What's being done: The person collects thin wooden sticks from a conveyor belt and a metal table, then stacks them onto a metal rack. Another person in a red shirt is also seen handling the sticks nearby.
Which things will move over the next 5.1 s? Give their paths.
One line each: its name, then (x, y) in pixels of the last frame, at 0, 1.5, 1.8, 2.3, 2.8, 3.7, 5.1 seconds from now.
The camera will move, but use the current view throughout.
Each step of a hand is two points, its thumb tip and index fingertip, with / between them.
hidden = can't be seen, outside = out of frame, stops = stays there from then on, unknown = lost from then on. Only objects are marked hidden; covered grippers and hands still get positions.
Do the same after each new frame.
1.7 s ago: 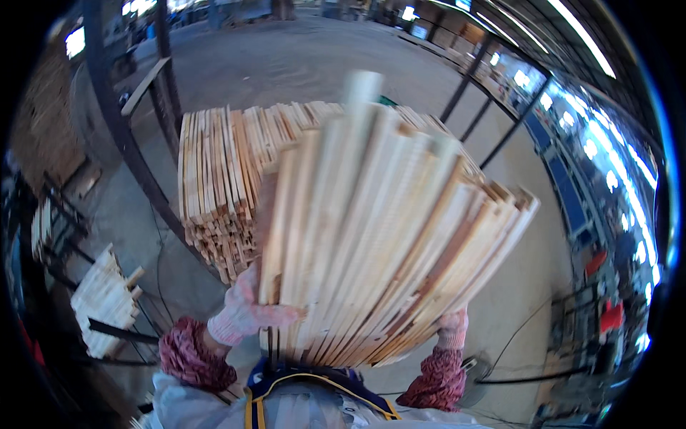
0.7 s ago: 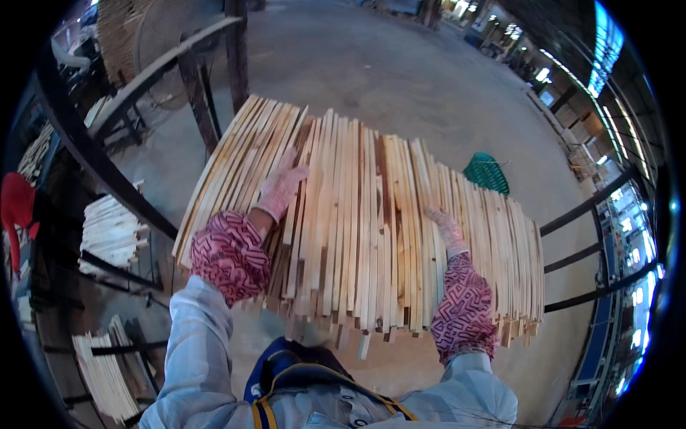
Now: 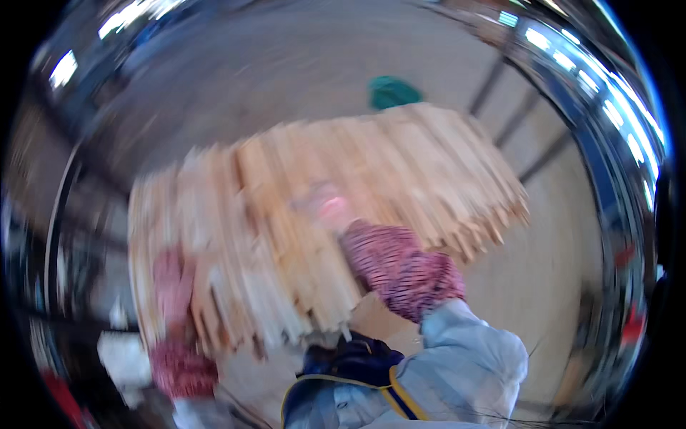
wide bundle of thin wooden sticks: (263, 241) (264, 260) (264, 260) (264, 260) (264, 260) (264, 260) hidden
left hand: (193, 255)/(177, 238) (271, 367)/(220, 347) (272, 364)/(221, 346) (235, 355)/(195, 333) (215, 311)/(188, 293) (261, 359)/(239, 340) outside
right hand: (311, 184)/(314, 176) (287, 262)/(316, 235) (288, 260)/(315, 237) (283, 266)/(299, 226) (264, 285)/(264, 248) (294, 280)/(293, 263) outside/(177, 427)

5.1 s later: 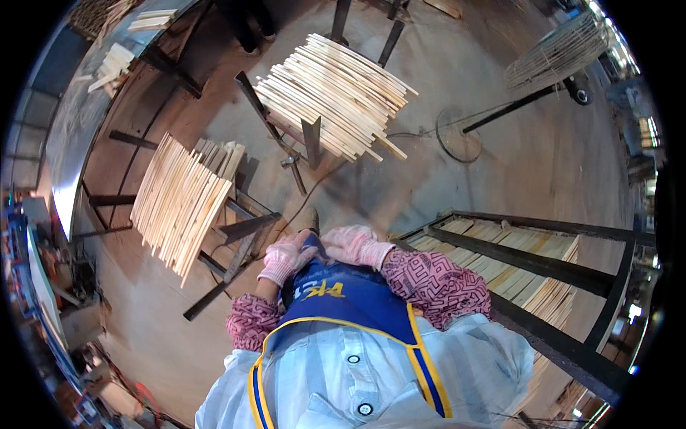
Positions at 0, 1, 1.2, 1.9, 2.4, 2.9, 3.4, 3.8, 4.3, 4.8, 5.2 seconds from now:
bundle of pale wooden sticks: (332, 97) (332, 97) (332, 97) (336, 102) (332, 95) (329, 95) (309, 115) (312, 124) (313, 122) (315, 133) (319, 128)
left hand: (314, 250)/(304, 232) (403, 140)/(396, 140) (390, 126)/(392, 141) (400, 118)/(400, 134) (402, 95)/(393, 117) (382, 87)/(358, 106) (349, 153)/(323, 166) (332, 159)/(320, 167) (336, 148)/(323, 155) (289, 155)/(297, 154) (290, 147)/(301, 146)
right hand: (328, 252)/(326, 241) (407, 92)/(408, 91) (394, 84)/(400, 85) (390, 87)/(390, 87) (389, 77)/(387, 79) (383, 76)/(378, 69) (368, 136)/(361, 122) (343, 100)/(347, 88) (331, 95)/(333, 87) (331, 89)/(327, 86) (342, 101)/(337, 105)

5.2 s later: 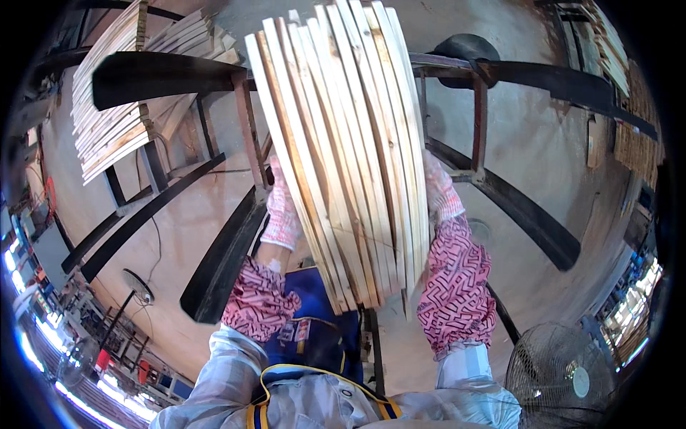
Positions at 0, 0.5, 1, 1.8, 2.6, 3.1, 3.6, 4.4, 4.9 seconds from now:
bundle of pale wooden sticks: (345, 152) (434, 104) (552, 226) (539, 321) (494, 402) (532, 380) (545, 325) (545, 335) (545, 331)
flat wooden slat: hidden hidden hidden hidden hidden hidden (556, 309) (552, 325) (556, 322)
left hand: (268, 159)/(296, 155) (317, 256)/(346, 149) (537, 223)/(536, 185) (558, 274)/(563, 256) (517, 394)/(515, 387) (543, 381)/(552, 362) (571, 315)/(575, 310) (565, 331)/(573, 318) (567, 332)/(575, 316)
right hand: (411, 163)/(401, 152) (497, 202)/(488, 165) (505, 287)/(525, 282) (505, 354)/(507, 348) (476, 398)/(475, 393) (513, 392)/(517, 386) (537, 341)/(533, 339) (540, 353)/(541, 354) (540, 346)/(543, 342)

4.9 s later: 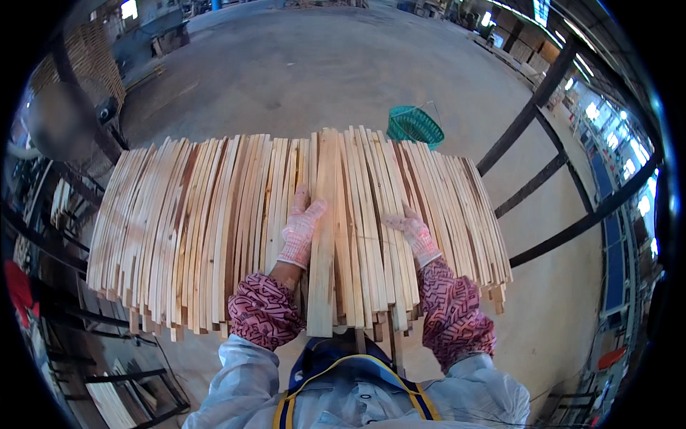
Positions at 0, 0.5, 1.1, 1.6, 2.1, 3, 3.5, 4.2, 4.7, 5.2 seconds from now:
bundle of pale wooden sticks: (359, 227) (354, 235) (392, 220) (364, 222) (355, 239) stops
flat wooden slat: (324, 231) (322, 236) (361, 230) (333, 233) (334, 239) (318, 227) (296, 245) (229, 249) (211, 281) (211, 281)
left hand: (325, 202)/(305, 184) (334, 210)/(307, 181) (368, 215)/(328, 181) (334, 211)/(311, 187) (344, 229)/(318, 196) (309, 231)/(311, 208) (280, 239)/(282, 222) (231, 248)/(225, 229) (224, 261)/(222, 240) (169, 281)/(156, 266)
right hand: (393, 216)/(395, 201) (393, 220)/(406, 197) (431, 217)/(431, 195) (385, 226)/(399, 199) (370, 222)/(397, 205) (320, 255)/(315, 248) (274, 262)/(300, 243) (221, 286)/(242, 262) (233, 277)/(255, 272) (227, 284)/(251, 265)

